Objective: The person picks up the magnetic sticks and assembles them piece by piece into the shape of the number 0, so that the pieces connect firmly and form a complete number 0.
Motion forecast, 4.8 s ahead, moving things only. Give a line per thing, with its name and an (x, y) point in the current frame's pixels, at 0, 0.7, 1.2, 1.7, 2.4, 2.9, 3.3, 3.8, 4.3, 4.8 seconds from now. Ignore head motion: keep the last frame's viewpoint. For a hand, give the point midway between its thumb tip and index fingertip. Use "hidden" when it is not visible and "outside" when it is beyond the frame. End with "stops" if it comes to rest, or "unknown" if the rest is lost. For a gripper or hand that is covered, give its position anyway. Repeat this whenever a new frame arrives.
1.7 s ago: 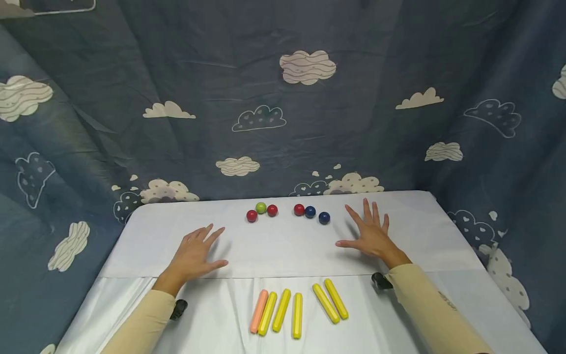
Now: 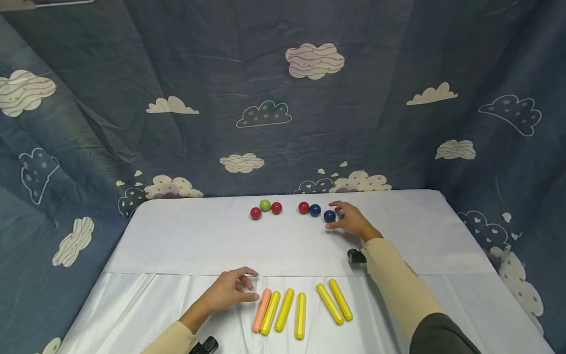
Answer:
pink magnetic stick: (262, 310) (262, 310) (261, 311) (259, 310) (257, 285) (265, 253) (269, 238) (279, 227) (281, 222) (281, 221)
left hand: (268, 284) (276, 296) (276, 299) (273, 298) (275, 275) (277, 252) (282, 238) (291, 227) stops

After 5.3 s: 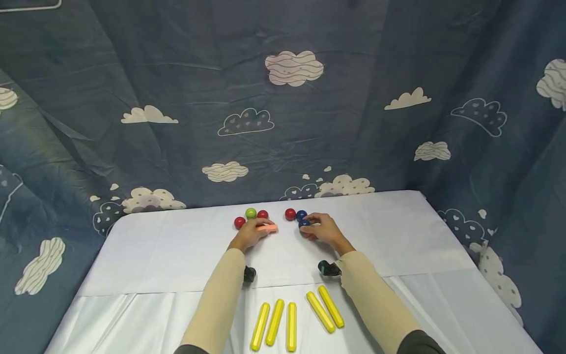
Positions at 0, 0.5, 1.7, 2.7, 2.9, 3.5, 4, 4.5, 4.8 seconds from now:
blue magnetic ball: (304, 225) (289, 229) (283, 227) stops
left hand: (279, 227) (279, 227) (279, 227) (251, 216) (246, 216) (247, 218) (247, 219) (247, 222) (247, 225)
right hand: (310, 223) (297, 226) (290, 224) stops

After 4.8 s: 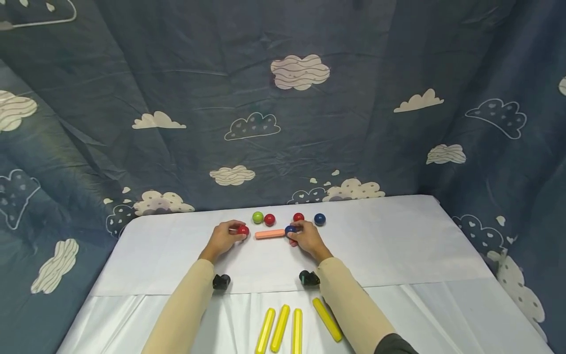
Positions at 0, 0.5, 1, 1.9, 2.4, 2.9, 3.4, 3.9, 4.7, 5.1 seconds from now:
left hand: (254, 229) (257, 233) (258, 233) (254, 233) (253, 245) (267, 272) (275, 296) (280, 311) (278, 315) (276, 312)

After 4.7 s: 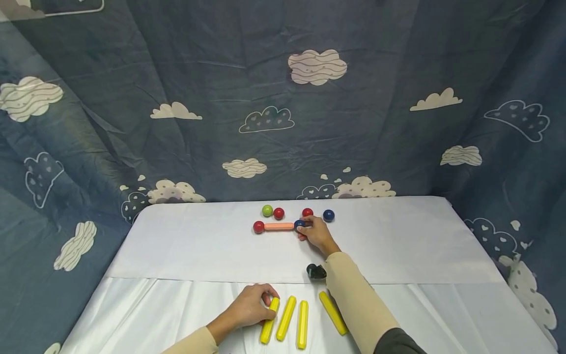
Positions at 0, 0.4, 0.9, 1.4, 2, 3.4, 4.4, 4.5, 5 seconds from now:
yellow magnetic stick: (270, 321) (268, 318) (256, 286) (255, 268) (254, 250) stops
left hand: (285, 306) (283, 303) (272, 269) (265, 252) (264, 238) (265, 236) (260, 232) (260, 228) (269, 208)

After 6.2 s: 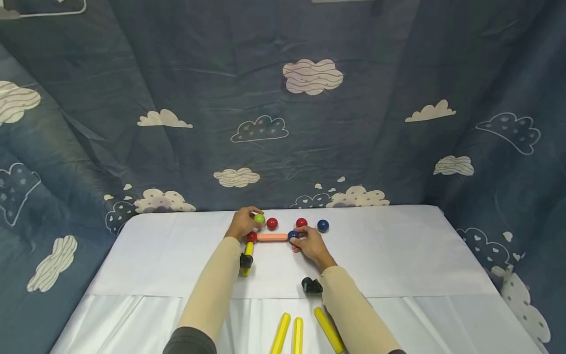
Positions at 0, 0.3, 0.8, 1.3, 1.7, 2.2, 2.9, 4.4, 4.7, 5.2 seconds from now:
green magnetic ball: (259, 219) (252, 220) (247, 224) (242, 243) (240, 264) (241, 279) (244, 282) (244, 276) stops
left hand: (271, 219) (264, 219) (260, 224) (256, 242) (255, 264) (258, 281) (260, 284) (261, 279) (261, 275) (262, 274)

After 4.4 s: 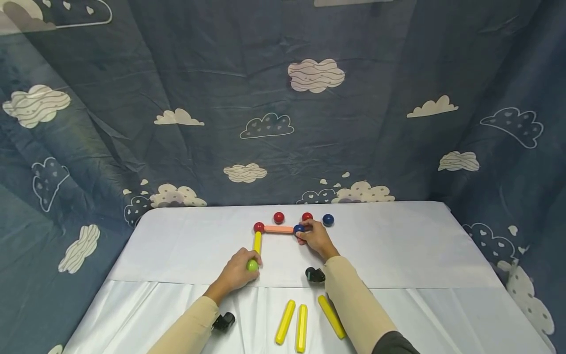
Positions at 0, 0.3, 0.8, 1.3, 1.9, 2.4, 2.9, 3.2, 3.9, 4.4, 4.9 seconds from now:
yellow magnetic stick: (286, 322) (286, 322) (286, 322) (286, 322) (286, 322) (286, 322) (286, 322) (286, 322) (286, 322) (285, 321) (279, 308)
left hand: (268, 269) (268, 266) (269, 265) (269, 263) (270, 259) (269, 261) (268, 261) (265, 264) (297, 305) (297, 315) (292, 298)

